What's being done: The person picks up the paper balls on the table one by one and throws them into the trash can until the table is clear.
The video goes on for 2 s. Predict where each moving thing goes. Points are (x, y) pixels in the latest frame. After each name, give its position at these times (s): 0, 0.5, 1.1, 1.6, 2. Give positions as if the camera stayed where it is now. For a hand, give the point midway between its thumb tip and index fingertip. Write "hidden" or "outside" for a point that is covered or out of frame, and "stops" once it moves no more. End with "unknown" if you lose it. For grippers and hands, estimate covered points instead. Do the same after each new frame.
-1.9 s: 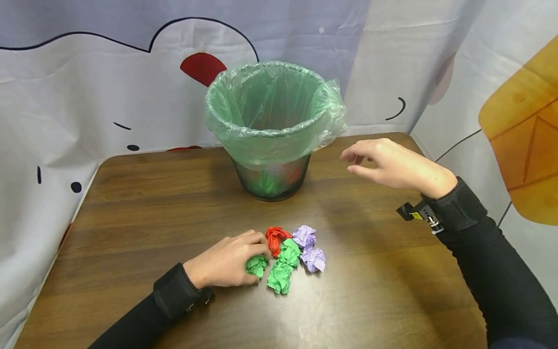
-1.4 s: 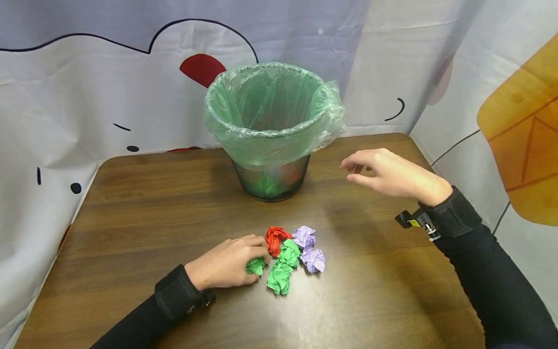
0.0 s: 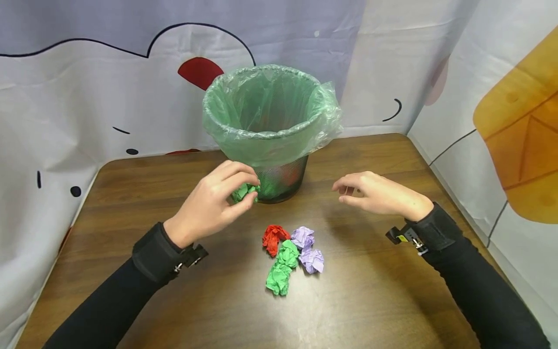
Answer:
green paper ball: (244, 193) (229, 142) (226, 94) (226, 67) (236, 57)
left hand: (254, 190) (242, 136) (238, 89) (237, 63) (248, 56)

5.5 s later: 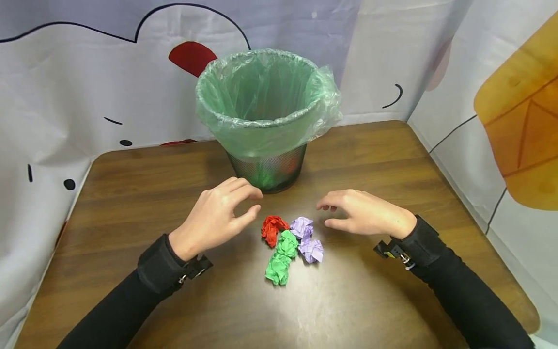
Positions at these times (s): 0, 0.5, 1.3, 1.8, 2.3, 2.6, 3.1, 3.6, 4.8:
green paper ball: (277, 269) (277, 269) (277, 269) (278, 271) (277, 271) (274, 269) (273, 261) (277, 243) (286, 159)
left hand: (257, 202) (255, 203) (251, 204) (252, 208) (251, 208) (249, 209) (248, 209) (247, 209) (248, 215)
right hand: (317, 216) (301, 238) (282, 259) (275, 267) (276, 260) (277, 258) (273, 254) (275, 235) (288, 159)

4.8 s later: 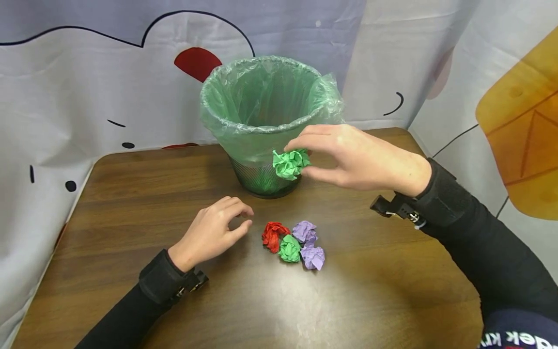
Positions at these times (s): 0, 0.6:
green paper ball: (289, 164) (294, 98)
right hand: (292, 164) (297, 105)

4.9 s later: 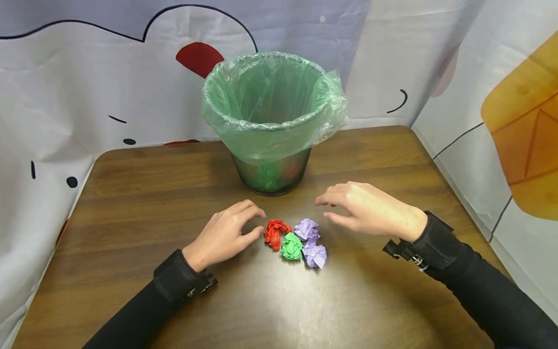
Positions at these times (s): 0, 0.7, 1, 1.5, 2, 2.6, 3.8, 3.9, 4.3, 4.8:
red paper ball: (276, 234) (277, 235) (275, 239) (273, 237) (267, 221) (259, 191) (240, 105) (238, 99) (245, 74) (248, 46)
left hand: (261, 222) (282, 232) (280, 239) (278, 236) (275, 222) (269, 189) (253, 100) (252, 94) (257, 73) (259, 47)
right hand: (316, 210) (317, 219) (316, 220) (316, 220) (317, 223) stops

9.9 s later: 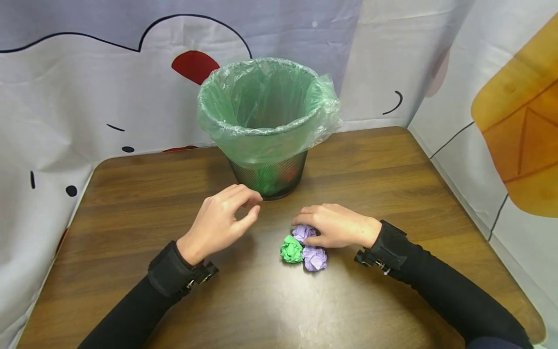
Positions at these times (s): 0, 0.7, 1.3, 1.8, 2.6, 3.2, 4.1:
purple paper ball: (303, 234) (304, 231) (309, 222) (309, 217) (309, 190) (306, 138) (291, 81)
left hand: (256, 205) (256, 207) (258, 208) (258, 210) (258, 213) (258, 216) (259, 218)
right hand: (296, 233) (295, 229) (300, 222) (302, 218) (303, 193) (301, 142) (287, 83)

